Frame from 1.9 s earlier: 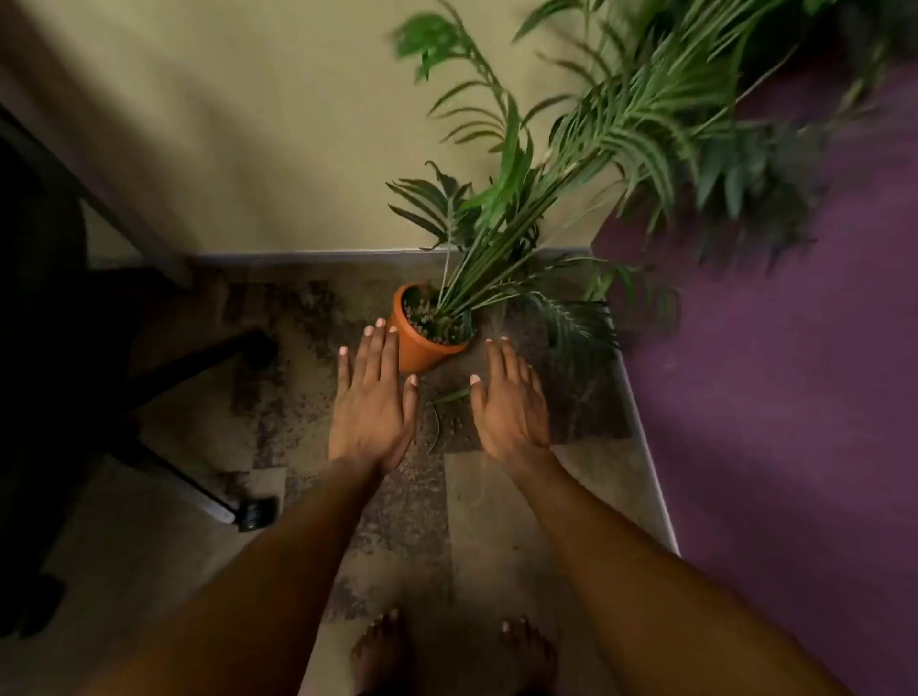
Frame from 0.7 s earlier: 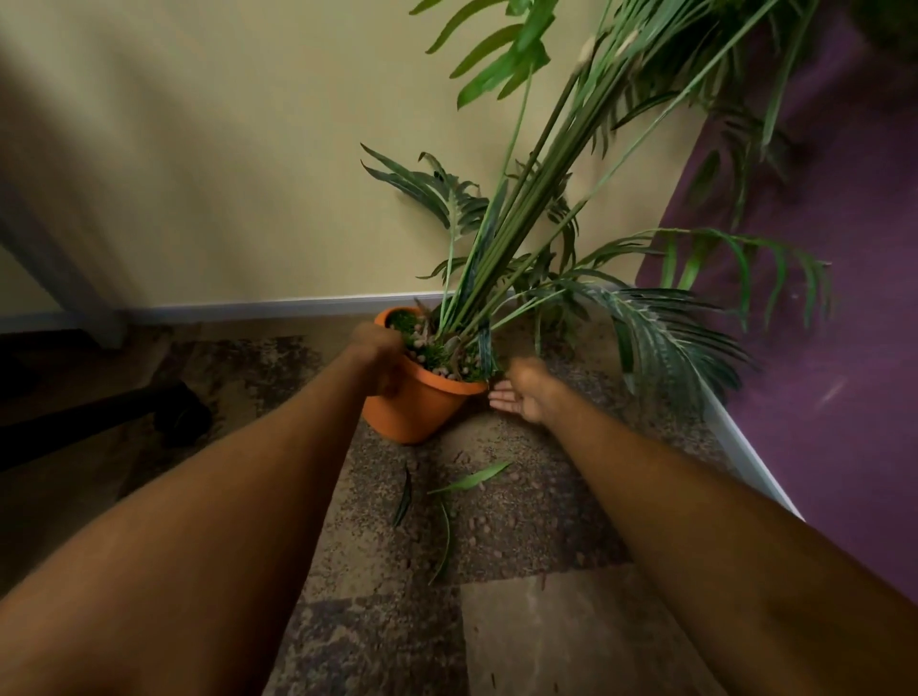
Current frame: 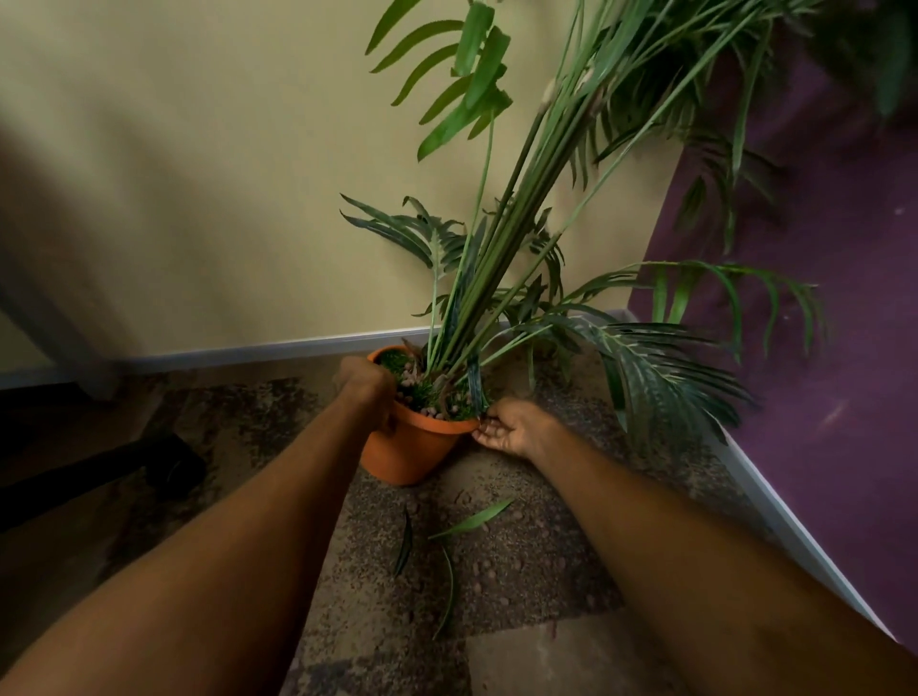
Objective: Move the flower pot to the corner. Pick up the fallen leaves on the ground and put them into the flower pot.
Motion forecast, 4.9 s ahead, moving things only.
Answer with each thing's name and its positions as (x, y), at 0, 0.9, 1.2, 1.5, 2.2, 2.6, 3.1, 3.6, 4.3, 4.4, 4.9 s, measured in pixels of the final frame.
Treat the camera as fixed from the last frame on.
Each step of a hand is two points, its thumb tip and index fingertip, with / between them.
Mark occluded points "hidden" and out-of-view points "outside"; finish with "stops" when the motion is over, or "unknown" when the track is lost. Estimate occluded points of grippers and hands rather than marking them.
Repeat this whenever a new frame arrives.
orange flower pot with palm plant: (420, 418) (522, 386) (551, 379) (560, 375) stops
small dark green leaf: (404, 544) (404, 544) (404, 544) (404, 544) (404, 544) (404, 544) (404, 544) hidden hidden hidden (435, 501)
long green leaf: hidden hidden hidden hidden hidden hidden (614, 408) (614, 408) (562, 497) (554, 494) (502, 469)
left hand: (375, 394)/(374, 395) (484, 359)/(500, 359) (515, 356)/(523, 361) (520, 380)/(530, 366) (523, 369)/(514, 351) (526, 392)/(514, 366) (475, 461)/(464, 414) (418, 528)/(402, 504) (417, 536)/(409, 503) (413, 534)/(409, 503) (426, 498)/(424, 513)
right hand: (489, 419)/(478, 415) (580, 376)/(567, 362) (612, 373)/(599, 360) (618, 375)/(612, 364) (617, 382)/(619, 374) (628, 394)/(617, 378) (546, 476)/(534, 449) (473, 535)/(459, 509) (575, 495)/(567, 489) (578, 486)/(567, 492) (520, 475)/(493, 463)

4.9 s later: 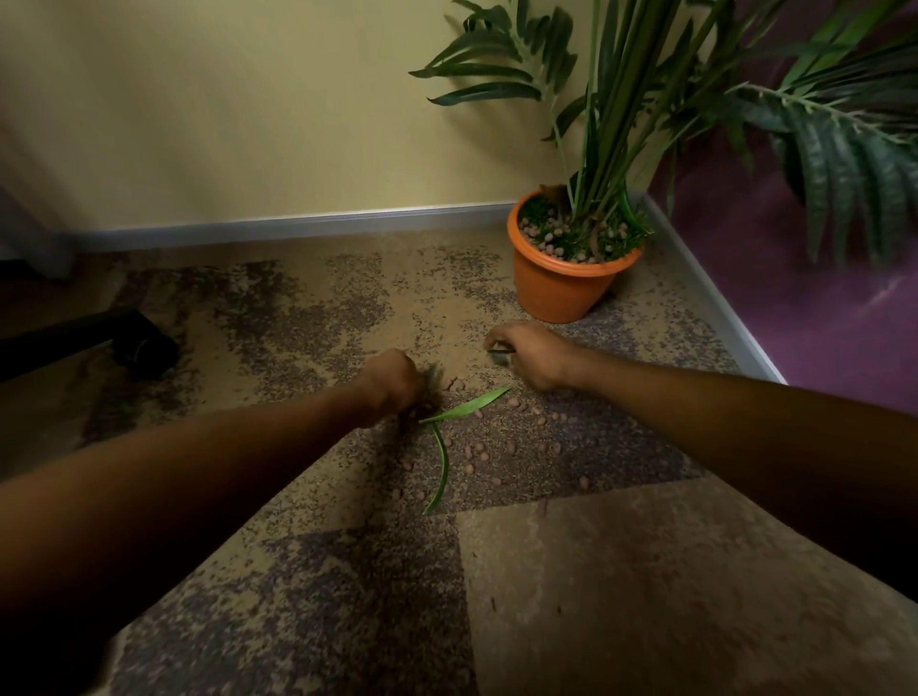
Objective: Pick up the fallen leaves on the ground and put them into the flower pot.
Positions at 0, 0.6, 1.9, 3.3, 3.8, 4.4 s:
bright green leaf: (470, 406) (457, 411) (503, 345) (548, 209) (543, 215) hidden
small dark green leaf: (427, 385) (427, 433) (494, 337) (542, 204) hidden hidden
long green leaf: (501, 352) (455, 387) (497, 338) (543, 205) (540, 213) hidden
left hand: (417, 381)/(416, 397) (427, 412)/(432, 410) (473, 323)/(464, 318) (501, 282)/(501, 280) (436, 362)/(436, 366) (430, 419)/(443, 426)
right hand: (519, 361)/(490, 349) (472, 394)/(464, 383) (489, 323)/(480, 320) (559, 224)/(574, 212) (564, 221)/(563, 216) (547, 240)/(542, 223)

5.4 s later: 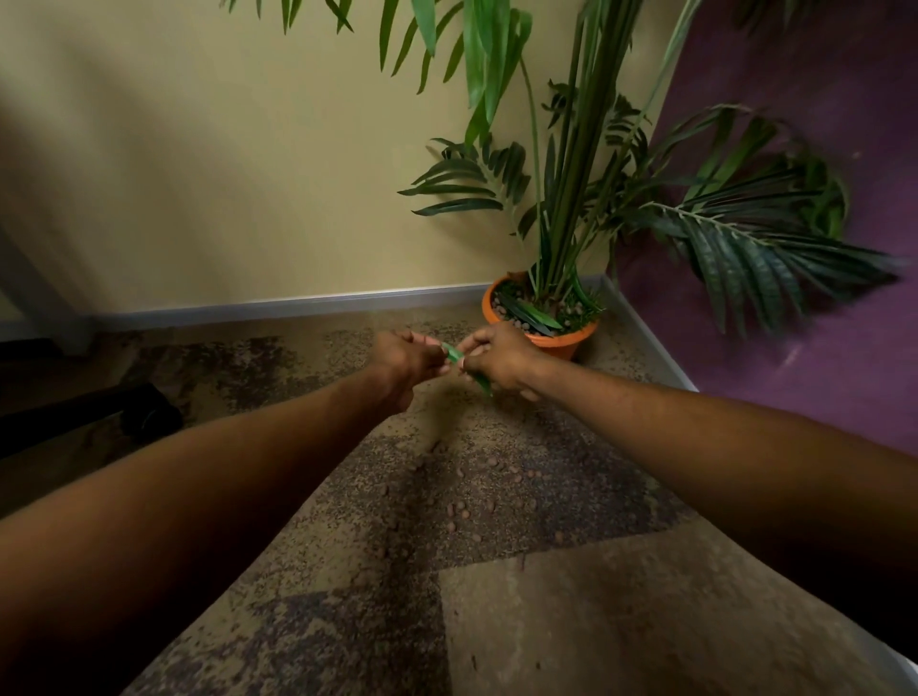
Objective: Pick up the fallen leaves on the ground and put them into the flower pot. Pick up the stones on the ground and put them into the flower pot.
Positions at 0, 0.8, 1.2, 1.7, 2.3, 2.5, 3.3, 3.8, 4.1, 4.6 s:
thin curved green leaf: (465, 364) (538, 291) hidden hidden hidden hidden hidden hidden hidden hidden
oblong brown stone: hidden (434, 444) (434, 444) (434, 444) (434, 444) (434, 444) (424, 441) (452, 365) hidden hidden
small brown stone: hidden (419, 463) (419, 463) (419, 463) (419, 463) (419, 463) (425, 459) (428, 457) (432, 423) (438, 360)
left hand: (441, 357)/(438, 354) (449, 387)/(446, 379) (409, 392)/(404, 388) (397, 406)/(395, 400) (396, 424)/(391, 407) (393, 449)/(394, 427) (407, 467)/(408, 462) (429, 457)/(430, 464) (430, 460)/(433, 468) (432, 374)/(443, 373)
right hand: (466, 366)/(461, 358) (555, 287)/(546, 294) (536, 299)/(525, 292) (524, 306)/(519, 299) (498, 344)/(489, 331) (461, 404)/(450, 391) (433, 448)/(430, 450) (448, 382)/(449, 383) (500, 299)/(497, 299) (510, 303)/(508, 304)

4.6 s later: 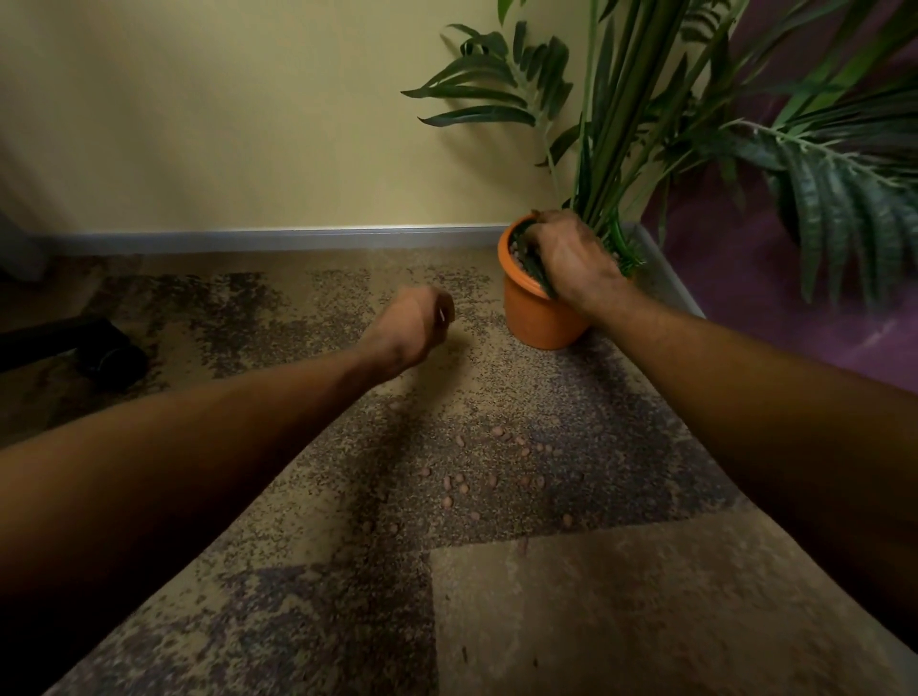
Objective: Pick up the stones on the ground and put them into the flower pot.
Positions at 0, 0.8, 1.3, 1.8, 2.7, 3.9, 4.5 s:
small brown stone: (496, 431) (496, 431) (496, 431) (496, 431) (492, 420) (571, 286) (618, 237)
left hand: (435, 329)/(449, 328) (541, 247)/(552, 237) (502, 256)/(508, 234) (460, 392)/(473, 354) (462, 444)/(467, 446) (495, 358)/(506, 356) (458, 398)/(462, 408)
right hand: (535, 248)/(532, 249) (605, 269)/(591, 263) (578, 297)/(558, 280) (544, 413)/(512, 388) (514, 428)/(495, 428) (582, 292)/(569, 282) (617, 245)/(608, 235)

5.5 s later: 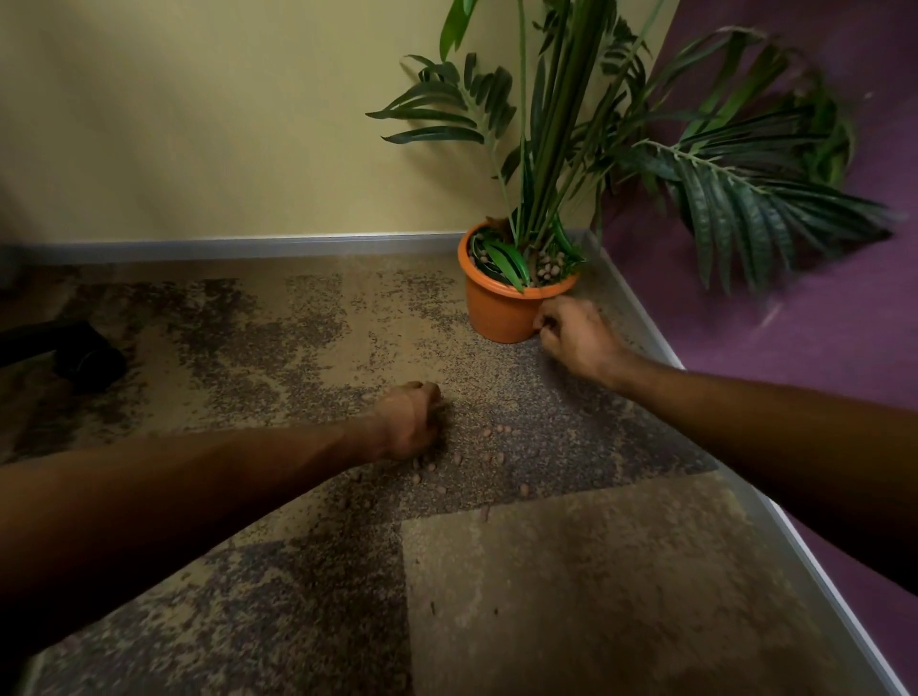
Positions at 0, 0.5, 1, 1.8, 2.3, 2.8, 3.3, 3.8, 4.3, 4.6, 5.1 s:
left hand: (435, 425)/(436, 397) (481, 443)/(489, 425) (512, 439)/(514, 437) (484, 244)/(491, 236) (464, 232)/(482, 227) (408, 358)/(422, 332) (384, 383)/(402, 359) (316, 455)/(313, 402) (332, 407)/(327, 368) (350, 412)/(348, 379) (357, 418)/(353, 388)
right hand: (549, 338)/(540, 338) (547, 420)/(532, 410) (548, 409)/(539, 411) (504, 408)/(496, 404) (499, 408)/(493, 403) (478, 256)/(473, 257) (490, 236)/(484, 234) (375, 461)/(352, 438) (364, 512)/(349, 508) (375, 514)/(362, 516) (398, 433)/(383, 434)

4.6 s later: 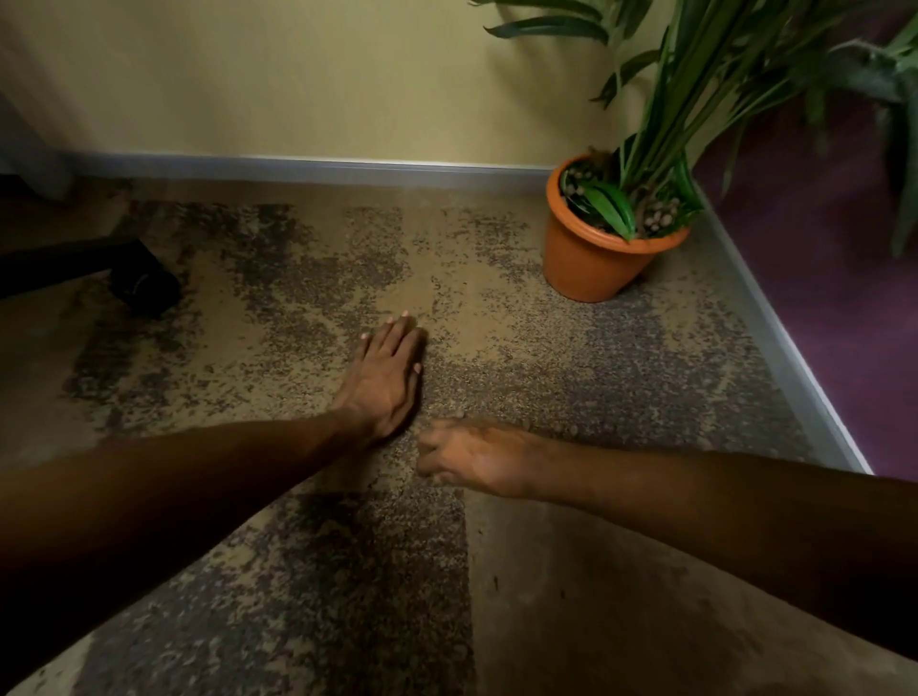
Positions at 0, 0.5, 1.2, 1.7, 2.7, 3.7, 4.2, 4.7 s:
small brown stone: (480, 444) (480, 444) (480, 444) (480, 444) (473, 425) (592, 173) hidden hidden
right hand: (438, 477)/(423, 477) (471, 396)/(453, 394) (585, 168)/(579, 176) (586, 162)/(582, 171) (487, 426)/(470, 420) (604, 174)/(597, 163) (605, 170)/(596, 164) (549, 323)/(539, 315)

